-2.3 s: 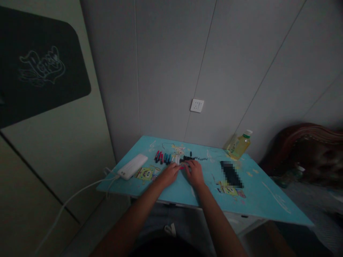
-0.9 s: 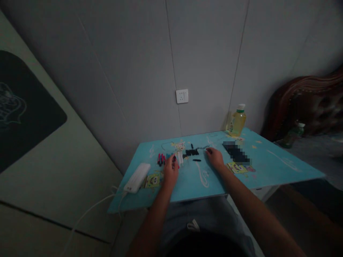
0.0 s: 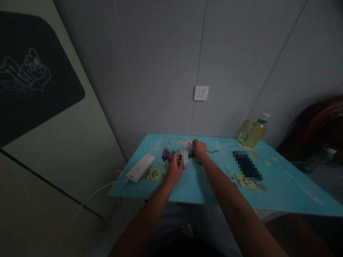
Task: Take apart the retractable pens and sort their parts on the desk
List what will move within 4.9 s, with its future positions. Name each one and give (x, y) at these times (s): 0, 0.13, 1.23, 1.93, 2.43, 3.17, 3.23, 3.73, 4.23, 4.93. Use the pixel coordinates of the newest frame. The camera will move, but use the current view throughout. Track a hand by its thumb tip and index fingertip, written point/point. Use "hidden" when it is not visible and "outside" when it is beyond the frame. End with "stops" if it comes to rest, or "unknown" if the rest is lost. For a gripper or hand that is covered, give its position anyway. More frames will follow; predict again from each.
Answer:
pink pen barrel with black grip: (181, 161) (180, 161) hidden hidden (159, 154) stops
black pen barrel piece: hidden hidden (207, 165) (225, 160) (230, 165) stops
left hand: (182, 160)/(180, 152) (182, 160)/(180, 152) (163, 154)/(166, 153) (167, 154)/(168, 154) (170, 158)/(169, 162) (170, 159)/(170, 163) (170, 159)/(170, 163) (171, 159)/(173, 159) (180, 164)/(182, 162) (179, 166)/(179, 164)

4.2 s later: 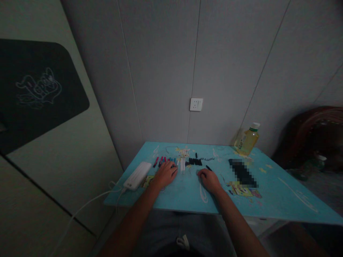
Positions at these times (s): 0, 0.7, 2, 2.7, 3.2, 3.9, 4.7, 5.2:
right hand: (203, 175)/(198, 175) (204, 175)/(198, 175) (196, 171)/(193, 168) (189, 167)/(190, 167) stops

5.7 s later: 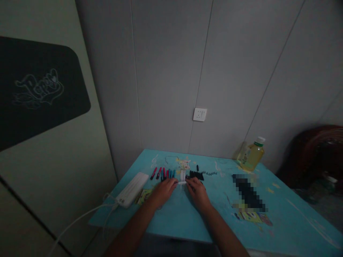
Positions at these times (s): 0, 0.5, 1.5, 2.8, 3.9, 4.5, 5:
white retractable pen: (181, 183) (180, 183) (173, 177) (176, 176) (184, 182) stops
left hand: (176, 185)/(178, 183) (177, 186)/(180, 183) (173, 182)/(174, 170) (177, 177)/(179, 169) (183, 188)/(185, 187) stops
right hand: (188, 184)/(184, 180) (189, 186)/(184, 176) (185, 188)/(186, 189) (191, 186)/(189, 187) (186, 185)/(185, 185) (193, 179)/(190, 179) (186, 184)/(184, 182)

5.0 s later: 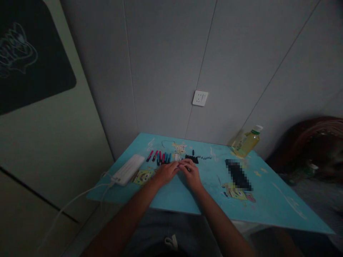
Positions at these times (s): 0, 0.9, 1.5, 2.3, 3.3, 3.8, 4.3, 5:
left hand: (179, 169)/(179, 167) (175, 162)/(177, 161) (175, 164)/(176, 166) (177, 167)/(179, 167) (177, 165)/(180, 163) (177, 166)/(177, 167) (176, 168)/(175, 169) (176, 169)/(179, 165)
right hand: (181, 166)/(179, 164) (186, 163)/(185, 162) (186, 163)/(186, 163) (190, 161)/(189, 162) (189, 163)/(188, 157) (191, 163)/(186, 160) (185, 165)/(183, 161) (185, 165)/(184, 166)

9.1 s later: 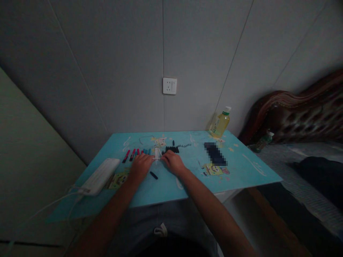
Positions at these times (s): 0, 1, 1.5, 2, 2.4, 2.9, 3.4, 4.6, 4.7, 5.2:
black pen barrel piece: (154, 175) (154, 175) (154, 175) (154, 175) (154, 175) (154, 175) (154, 175) (157, 167) (165, 158) (166, 155)
right hand: (162, 159)/(162, 159) (163, 159)/(162, 160) (164, 156)/(161, 156) (166, 156)/(165, 151) (166, 156)/(164, 153) (167, 156)/(164, 156) (167, 156)/(165, 152) (159, 169)/(159, 167) (166, 160)/(165, 158) (171, 155)/(170, 153)

